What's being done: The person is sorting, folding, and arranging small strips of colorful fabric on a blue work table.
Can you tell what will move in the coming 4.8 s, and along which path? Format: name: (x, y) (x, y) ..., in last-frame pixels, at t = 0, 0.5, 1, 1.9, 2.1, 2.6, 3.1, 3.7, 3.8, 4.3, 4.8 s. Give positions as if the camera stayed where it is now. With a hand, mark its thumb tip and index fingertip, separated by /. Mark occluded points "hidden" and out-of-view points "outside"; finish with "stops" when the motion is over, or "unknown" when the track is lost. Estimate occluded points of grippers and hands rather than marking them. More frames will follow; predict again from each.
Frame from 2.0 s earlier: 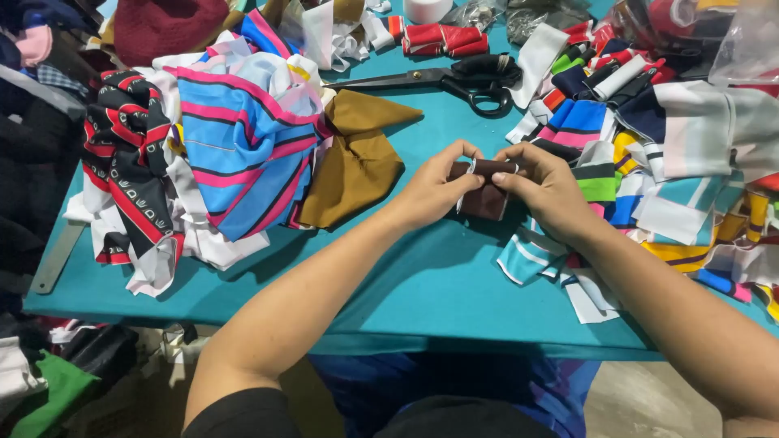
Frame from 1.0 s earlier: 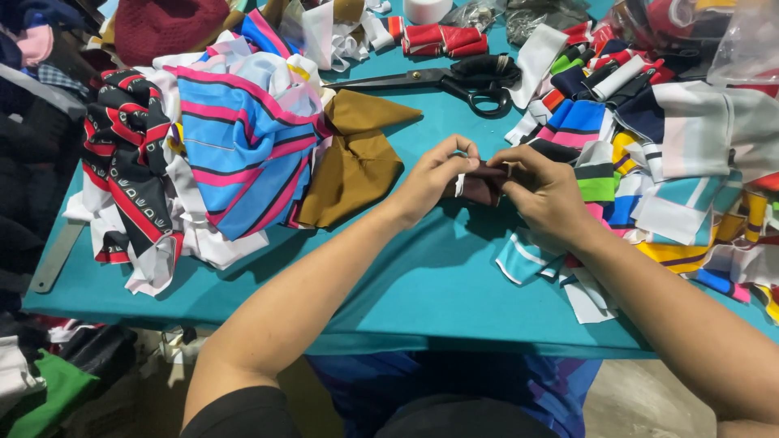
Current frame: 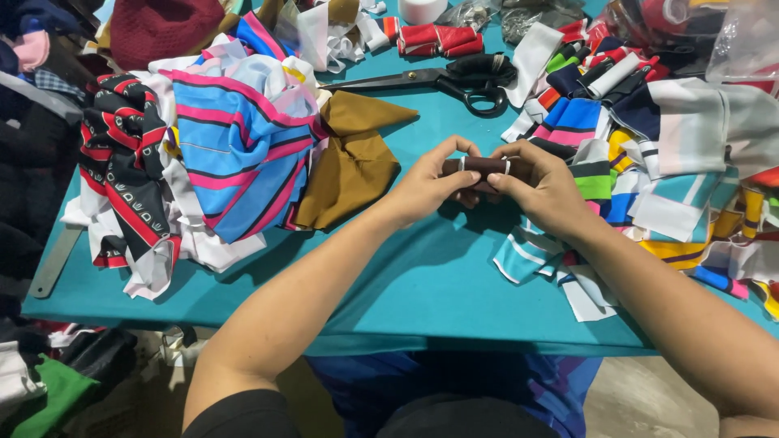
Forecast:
maroon fabric strip: (484, 172) (483, 168) (504, 151) outside hidden hidden hidden hidden hidden hidden hidden
left hand: (476, 175)/(483, 159) (478, 176)/(475, 157) (500, 161)/(503, 147) (577, 185)/(590, 170) (576, 184)/(587, 168) (586, 174)/(590, 164) (577, 162)/(559, 167) (562, 154)/(567, 140) (562, 148)/(561, 145) (588, 143)/(563, 140) (579, 181)/(596, 155)
right hand: (487, 177)/(482, 160) (491, 186)/(490, 153) (504, 154)/(505, 149) outside outside (606, 175)/(599, 138) (536, 175)/(544, 105) (584, 128)/(584, 129) (584, 129)/(587, 131) (614, 116)/(610, 113) (618, 116)/(612, 112)

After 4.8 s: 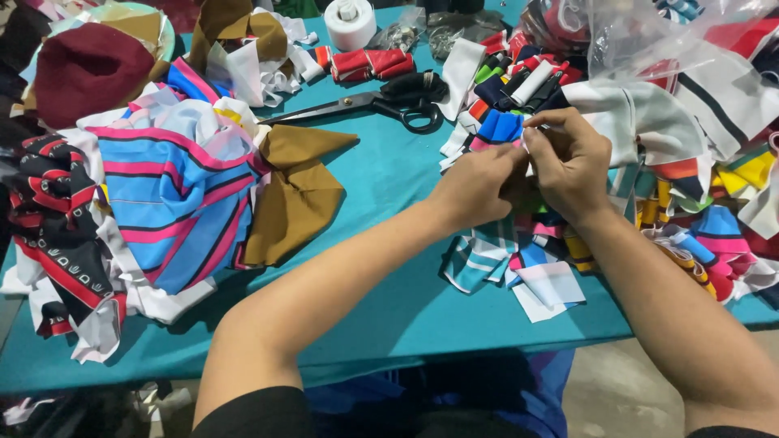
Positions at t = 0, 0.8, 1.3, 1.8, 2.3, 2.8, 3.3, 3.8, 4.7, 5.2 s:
long blue and pink strip with white ends: hidden hidden hidden (507, 180) (490, 209) (430, 200) (444, 219) (438, 211) (370, 232) (374, 220)
wide blue and pink fabric piece: hidden hidden hidden hidden (600, 143) (637, 93) (605, 155) stops
teal and white striped strip: (477, 260) (477, 260) (477, 260) (477, 260) (477, 260) (477, 260) (477, 260) (477, 260) (498, 184) (486, 145)
yellow strip with purple stripes: (601, 246) (601, 246) (601, 246) (601, 246) (530, 174) (581, 137) (572, 138) (572, 138) (572, 138) (515, 186)
left hand: (514, 186)/(524, 161) (586, 251)/(616, 217) (617, 232)/(645, 233) (500, 153)/(504, 144) (465, 193)/(463, 194) (374, 164)/(370, 186) (393, 222)/(392, 195) (382, 204)/(381, 205) (322, 160)/(324, 182) (340, 168)/(357, 159)
right hand: (531, 124)/(525, 122) (636, 197)/(594, 169) (641, 136)/(616, 146) (563, 238)/(560, 191) (593, 150)/(632, 90) (587, 156)/(602, 124) (514, 225)/(522, 168) (491, 228)/(479, 202) (516, 178)/(506, 170) (520, 156)/(518, 126)

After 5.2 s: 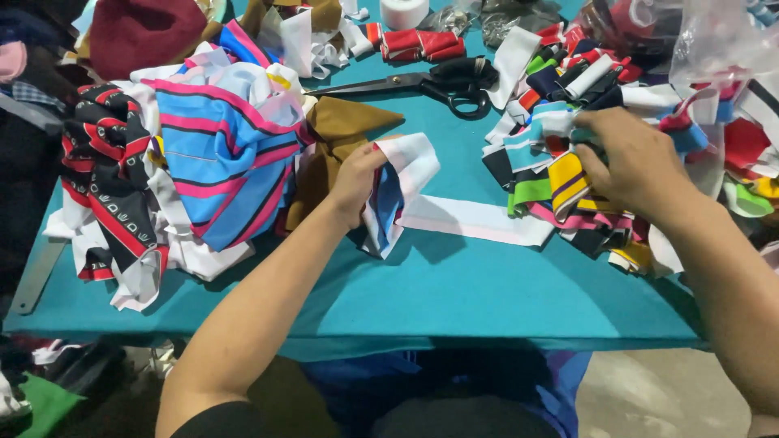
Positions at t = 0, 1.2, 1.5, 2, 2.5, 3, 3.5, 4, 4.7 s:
long blue and pink strip with white ends: (420, 201) (457, 213) (443, 211) (458, 188) (488, 181) (526, 171) (485, 206) (456, 182) (452, 211)
teal and white striped strip: (540, 136) (560, 123) stops
yellow strip with purple stripes: (567, 180) (612, 202) stops
left hand: (394, 145)/(408, 138) (432, 206)/(431, 206) (439, 209)/(432, 214) (441, 177)/(441, 193) (466, 198)/(457, 175) (507, 161)/(523, 143) (468, 190)/(448, 204) (431, 136)/(442, 151) (459, 200)/(478, 190)
right hand: (575, 150)/(576, 120) (513, 189)/(485, 150) (438, 227)/(435, 175) (497, 188)/(470, 172) (548, 158)/(527, 134) (538, 156)/(547, 118) (530, 200)/(529, 176) (494, 154)/(496, 184) (465, 216)/(469, 202)

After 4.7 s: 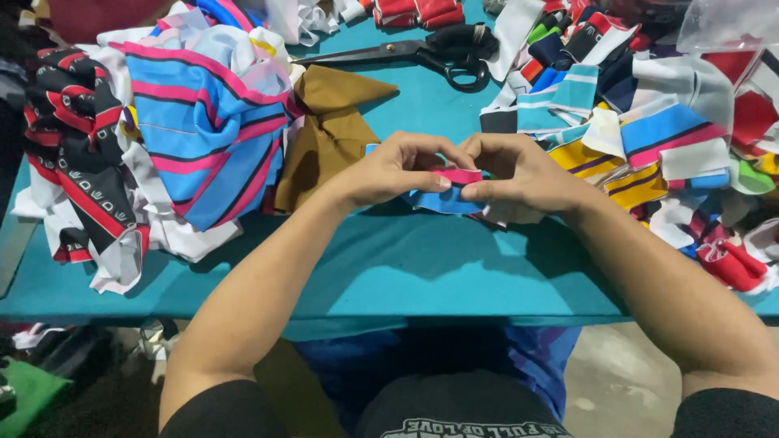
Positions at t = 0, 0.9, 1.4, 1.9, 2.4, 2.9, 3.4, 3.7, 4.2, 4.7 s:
long blue and pink strip with white ends: (448, 192) (445, 176) (479, 161) (462, 172) (406, 141) (409, 154) (411, 133) (390, 116) (427, 121) (451, 162)
left hand: (456, 181)/(475, 170) (441, 156)/(446, 132) (444, 179)/(454, 112) (448, 150)/(448, 140) (384, 113)/(413, 87) (406, 113)/(437, 108) (371, 105)/(388, 112) (312, 78)/(328, 84) (312, 80)/(308, 37) (450, 178)/(449, 106)
right hand: (461, 198)/(466, 183) (449, 199)/(480, 210) (478, 143)/(450, 164) (459, 148)/(446, 182) (418, 165)/(415, 162) (410, 179)/(423, 188) (439, 153)/(441, 158) (456, 159)/(444, 166) (518, 131)/(506, 145) (474, 169)/(468, 180)

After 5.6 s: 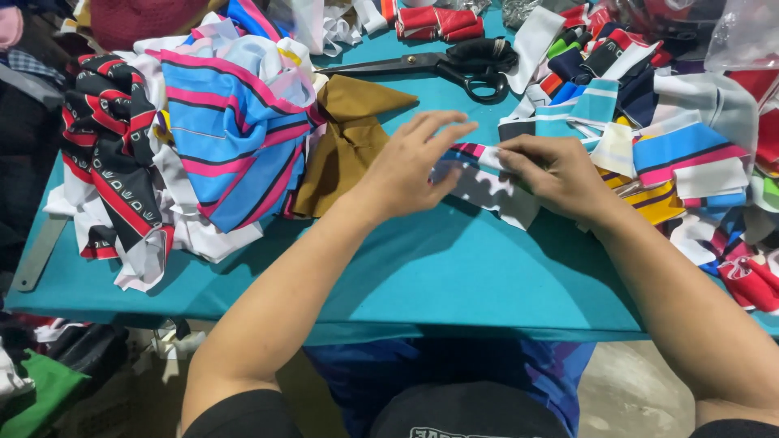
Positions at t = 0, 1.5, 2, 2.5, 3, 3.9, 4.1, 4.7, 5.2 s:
long blue and pink strip with white ends: (484, 180) (473, 186) (475, 192) (475, 184) (463, 165) (470, 169) (466, 172) (466, 169) (491, 175)
left hand: (451, 167)/(475, 126) (461, 164)/(470, 165) (471, 186)/(474, 184) (475, 186)/(473, 181) (460, 158)/(460, 154) (473, 172)/(482, 166) (474, 170)/(478, 164) (479, 168)/(469, 158) (442, 189)/(434, 182)
right hand: (502, 155)/(488, 157) (506, 189)/(509, 186) (503, 194)/(504, 176) (497, 184)/(492, 170) (496, 159)/(498, 149) (496, 155)/(489, 148) (489, 166)/(479, 163) (484, 162)/(477, 164) (604, 140)/(592, 137)

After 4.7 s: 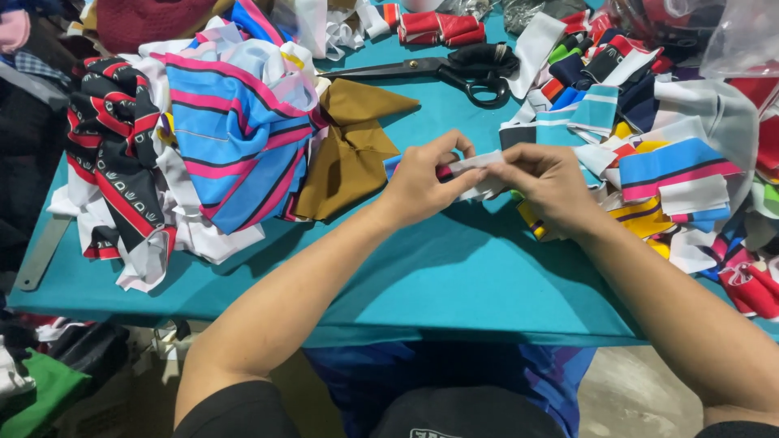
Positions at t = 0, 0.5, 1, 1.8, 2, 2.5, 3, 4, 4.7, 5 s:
long blue and pink strip with white ends: (469, 173) (493, 178) (516, 178) (499, 161) (486, 157) (476, 152) (499, 179) (536, 187) (435, 205) (382, 211)
left hand: (482, 172)/(472, 162) (444, 192)/(437, 186) (376, 187)/(357, 180) (376, 171)/(390, 162) (314, 134)/(323, 118) (291, 136)/(323, 104) (343, 162)/(344, 149) (504, 269)/(522, 215) (361, 223)/(369, 218) (356, 225)/(361, 201)
right hand: (487, 166)/(479, 168) (606, 145)/(595, 142) (694, 147)/(685, 158) (657, 171)/(654, 174) (665, 170)/(667, 170) (664, 174)/(662, 168) (684, 169)/(680, 160) (716, 141)/(713, 140) (463, 175)/(453, 158) (397, 187)/(384, 173)

